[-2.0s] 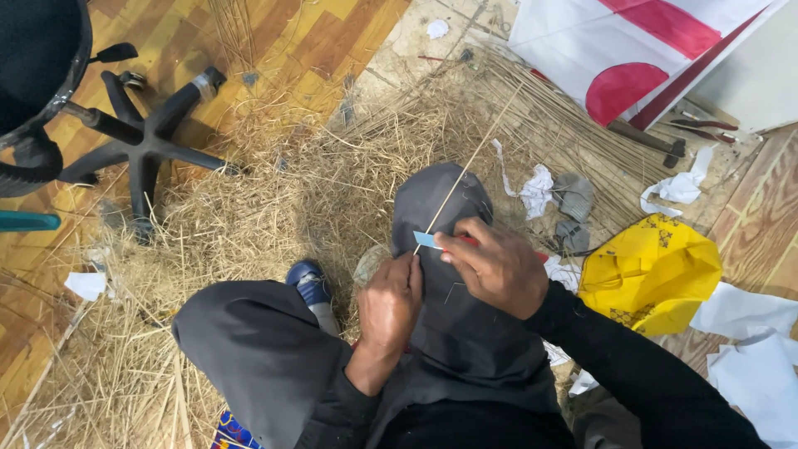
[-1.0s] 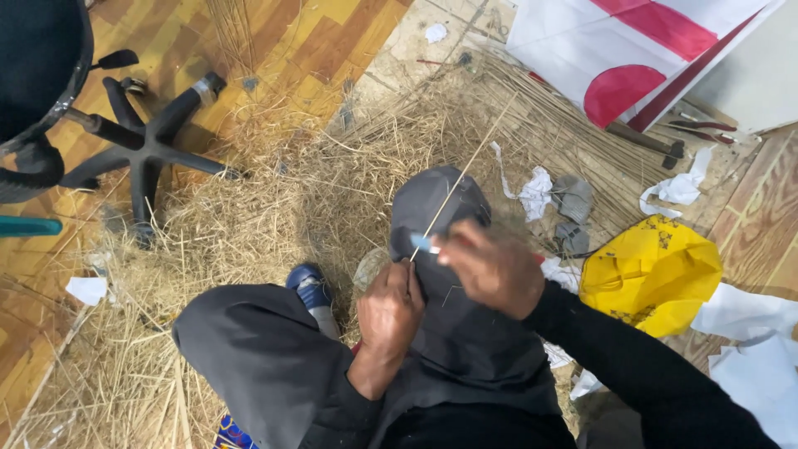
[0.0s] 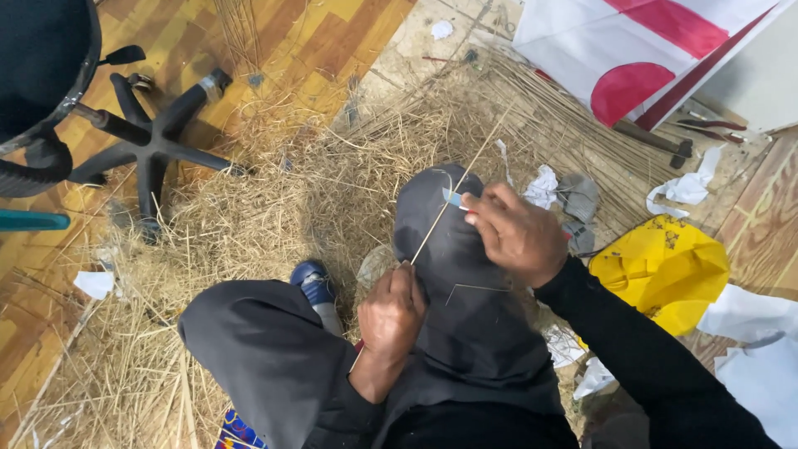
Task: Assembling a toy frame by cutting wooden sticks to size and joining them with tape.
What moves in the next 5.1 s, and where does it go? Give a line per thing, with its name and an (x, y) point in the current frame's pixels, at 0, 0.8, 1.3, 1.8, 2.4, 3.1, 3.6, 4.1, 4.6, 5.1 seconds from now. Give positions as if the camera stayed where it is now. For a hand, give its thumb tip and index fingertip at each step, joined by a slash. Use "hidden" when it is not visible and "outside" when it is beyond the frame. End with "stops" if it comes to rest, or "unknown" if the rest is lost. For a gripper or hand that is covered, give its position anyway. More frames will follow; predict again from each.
thin wooden stick: (428, 237) (428, 237) (423, 244) (411, 265) (407, 270) (404, 269) (326, 225) (452, 213) (434, 190) (476, 151)
red utility knife: (484, 212) (459, 239) (472, 220) (499, 187) (480, 198) (590, 106) (496, 249) (491, 240) (472, 248) (478, 242)
left hand: (411, 271)/(408, 270) (419, 262)/(412, 270) (411, 270)/(405, 274) (406, 274)/(403, 290) (407, 276)/(403, 288) (404, 278)/(396, 282) (387, 236)/(390, 246) (429, 229)/(420, 216) (436, 254)/(439, 247) (425, 267)/(427, 266)
right hand: (470, 215)/(470, 214) (445, 244)/(428, 234) (463, 223)/(448, 214) (491, 181)/(485, 171) (471, 200)/(465, 185) (576, 100)/(573, 91) (469, 257)/(472, 262) (455, 232)/(455, 231) (439, 240)/(439, 237) (467, 243)/(460, 225)

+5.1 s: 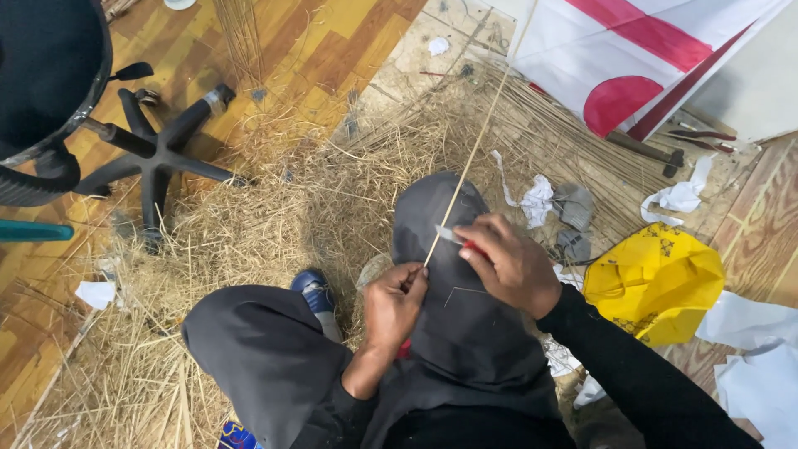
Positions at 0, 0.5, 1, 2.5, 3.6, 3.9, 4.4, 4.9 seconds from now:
thin wooden stick: (471, 160) (464, 167) (466, 173) (452, 201) (433, 235) (430, 245) (445, 242) (468, 208)
red utility knife: (474, 247) (465, 249) (474, 229) (464, 227) (461, 250) (533, 180) (519, 226) (600, 159)
left hand: (423, 273)/(425, 271) (420, 270)/(425, 268) (419, 268)/(422, 271) (418, 272)/(414, 269) (421, 260)/(417, 267) (416, 269)/(414, 273) (416, 269)/(416, 271) (396, 221)/(384, 200)
right hand: (463, 248)/(456, 231) (454, 253)/(442, 230) (462, 230)/(457, 227) (449, 229)/(444, 222) (454, 252)/(441, 247) (522, 177)/(517, 162) (506, 218)/(498, 198) (555, 141)/(559, 146)

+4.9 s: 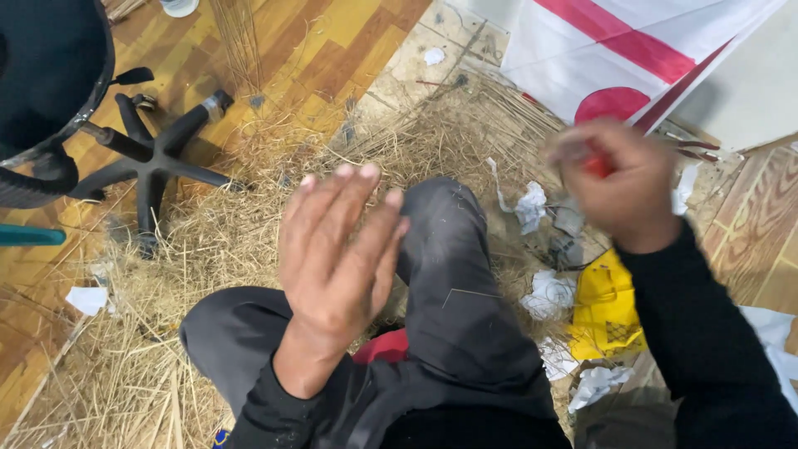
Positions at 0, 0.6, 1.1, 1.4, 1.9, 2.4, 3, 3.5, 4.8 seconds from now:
thin wooden stick: (468, 211) (497, 167) (479, 183) (459, 207) (459, 207) (454, 213) (438, 237) (432, 248) (407, 282)
red utility knife: (595, 162) (495, 236) (470, 248) (481, 234) (467, 251) (465, 251) (477, 231) (475, 236) (469, 247)
left hand: (404, 219)/(393, 198) (453, 255)/(451, 251) (426, 256)/(429, 255) (425, 262)/(426, 265) (423, 264)/(425, 267) (418, 270)/(418, 275) (400, 293)/(399, 295) (422, 268)/(419, 273) (426, 264)/(423, 269)
right hand: (552, 145)/(555, 150) (471, 213)/(467, 214) (462, 249)/(453, 230) (471, 235)/(462, 219) (455, 253)/(456, 251) (457, 256)/(459, 262) (467, 236)/(460, 219) (464, 239)/(456, 228) (458, 251)/(448, 239)

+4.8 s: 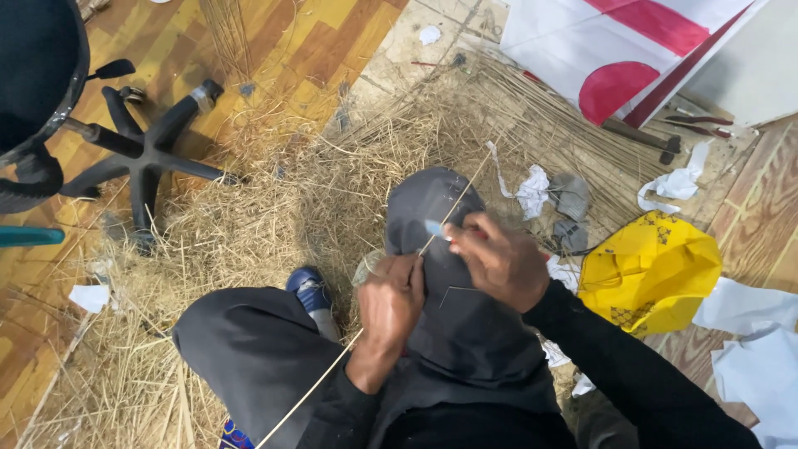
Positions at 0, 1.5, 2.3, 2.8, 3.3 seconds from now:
thin wooden stick: (401, 277) (398, 282) (392, 287) (332, 300) (255, 289)
red utility knife: (465, 241) (462, 247) (460, 245) (542, 165) (603, 273)
left hand: (421, 258)/(419, 263) (409, 275)/(407, 280) (399, 282)/(397, 291) (330, 314)/(327, 313) (249, 307)/(248, 307)
right hand: (453, 244)/(443, 232) (457, 246)/(451, 246) (451, 248)/(443, 236) (536, 162)/(534, 150) (642, 255)/(613, 185)

